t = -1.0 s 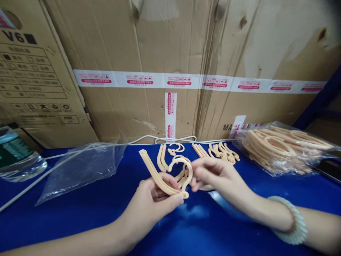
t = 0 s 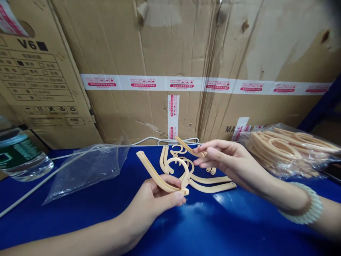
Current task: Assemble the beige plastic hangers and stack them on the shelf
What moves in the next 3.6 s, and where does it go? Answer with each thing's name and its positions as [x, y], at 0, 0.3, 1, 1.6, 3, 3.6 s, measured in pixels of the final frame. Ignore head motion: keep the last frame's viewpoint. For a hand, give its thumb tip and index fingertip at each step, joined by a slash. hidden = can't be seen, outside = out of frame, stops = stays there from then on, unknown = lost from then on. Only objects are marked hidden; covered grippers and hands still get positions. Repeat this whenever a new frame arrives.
beige plastic hanger arm: [157, 178] [156, 178] [155, 177] [154, 177] [159, 183] [160, 186]
beige plastic hanger hook: [179, 168] [179, 169] [176, 170] [171, 169] [171, 184] [171, 188]
beige plastic hanger arm: [190, 149] [188, 157] [189, 155] [189, 186] [202, 172] [198, 175]
left hand: [187, 196]/[183, 189] [188, 196]/[184, 190] [187, 195]/[182, 189] [185, 192]/[185, 188] [188, 205]/[182, 198] [189, 207]/[182, 202]
right hand: [207, 150]/[200, 151] [199, 166]/[196, 161] [196, 171]/[195, 168] [195, 200]/[192, 202] [190, 199]/[190, 193] [190, 206]/[191, 197]

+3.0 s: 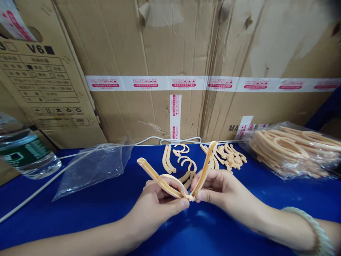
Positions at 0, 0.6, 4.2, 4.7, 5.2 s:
beige plastic hanger arm: [161, 182] [163, 184] [175, 204] [175, 203] [170, 191]
beige plastic hanger hook: [174, 183] [174, 187] [197, 178] [197, 178] [194, 174]
beige plastic hanger arm: [205, 171] [201, 174] [217, 190] [218, 190] [212, 189]
right hand: [193, 197]/[193, 191] [193, 205]/[193, 196] [240, 197]/[250, 197] [239, 197]/[250, 198] [235, 193]/[234, 185]

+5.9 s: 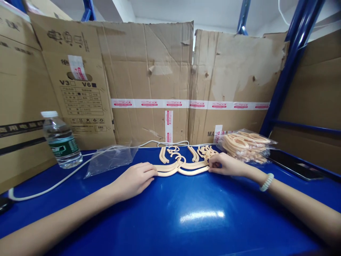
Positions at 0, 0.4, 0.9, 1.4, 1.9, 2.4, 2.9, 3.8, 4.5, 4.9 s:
beige plastic hanger arm: [161, 156] [161, 156] [162, 153] [161, 152] [161, 148] [175, 174] [162, 176] [164, 187] [164, 190] [164, 187]
beige plastic hanger hook: [174, 149] [174, 149] [173, 149] [172, 149] [181, 134] [193, 166] [186, 174] [191, 173] [192, 180] [193, 178]
left hand: [153, 176]/[158, 177] [152, 170]/[160, 172] [156, 160]/[164, 161] [160, 158]/[163, 159] [155, 156]/[166, 158] [178, 191]/[179, 194] [178, 188]/[170, 183] [180, 192]/[174, 195] [182, 195]/[174, 199] [184, 193]/[176, 194]
right hand: [209, 170]/[214, 172] [208, 160]/[213, 164] [174, 150]/[173, 149] [175, 152]/[172, 151] [180, 136]/[181, 138] [193, 168]/[193, 167] [187, 181]/[189, 176] [187, 188]/[187, 187] [186, 191]/[188, 190] [184, 190]/[188, 189]

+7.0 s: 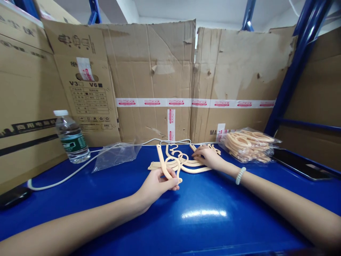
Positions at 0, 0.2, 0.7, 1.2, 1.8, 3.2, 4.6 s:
beige plastic hanger arm: [164, 168] [164, 168] [163, 168] [159, 170] [157, 173] [163, 170] [166, 177]
beige plastic hanger hook: [175, 166] [188, 169] [184, 165] [180, 170] [180, 167] [180, 167] [177, 163]
beige plastic hanger arm: [194, 150] [195, 150] [198, 150] [191, 150] [196, 162] [196, 166] [196, 178]
left hand: [182, 180]/[176, 178] [182, 180]/[177, 178] [181, 180]/[177, 176] [181, 180]/[177, 177] [181, 181]/[178, 175] [181, 184]/[174, 178] [154, 174]/[154, 178]
right hand: [196, 157]/[192, 157] [196, 156]/[192, 157] [197, 149]/[194, 150] [201, 150]/[202, 149] [186, 178]/[189, 171] [185, 185]/[185, 177] [208, 180]/[210, 179]

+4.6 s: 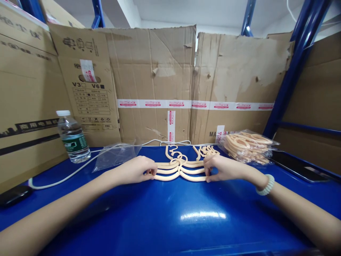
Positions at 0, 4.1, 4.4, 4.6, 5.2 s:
beige plastic hanger hook: [173, 149] [173, 149] [173, 149] [174, 144] [171, 140]
right hand: [207, 180]/[208, 179] [199, 161]/[199, 161] [182, 150]/[180, 151] [172, 149]/[172, 148] [170, 140]/[169, 141]

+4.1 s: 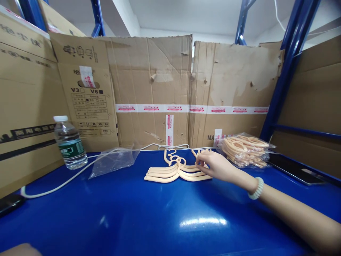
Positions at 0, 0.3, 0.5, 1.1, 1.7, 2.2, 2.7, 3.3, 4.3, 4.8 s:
beige plastic hanger arm: [165, 156] [165, 154] [166, 152] [162, 155] [171, 169] [160, 175] [158, 186] [159, 189] [159, 177] [158, 177]
beige plastic hanger hook: [172, 152] [172, 152] [172, 149] [169, 145] [181, 168] [189, 170] [184, 176] [185, 177] [187, 176] [193, 183]
right hand: [198, 166]/[198, 165] [181, 155]/[179, 156] [171, 153]/[171, 153] [169, 144]/[168, 145] [184, 175]/[182, 173] [185, 180]/[186, 175] [182, 184]/[180, 185] [182, 187]/[184, 186] [179, 189]/[181, 190] [203, 159]/[197, 161]

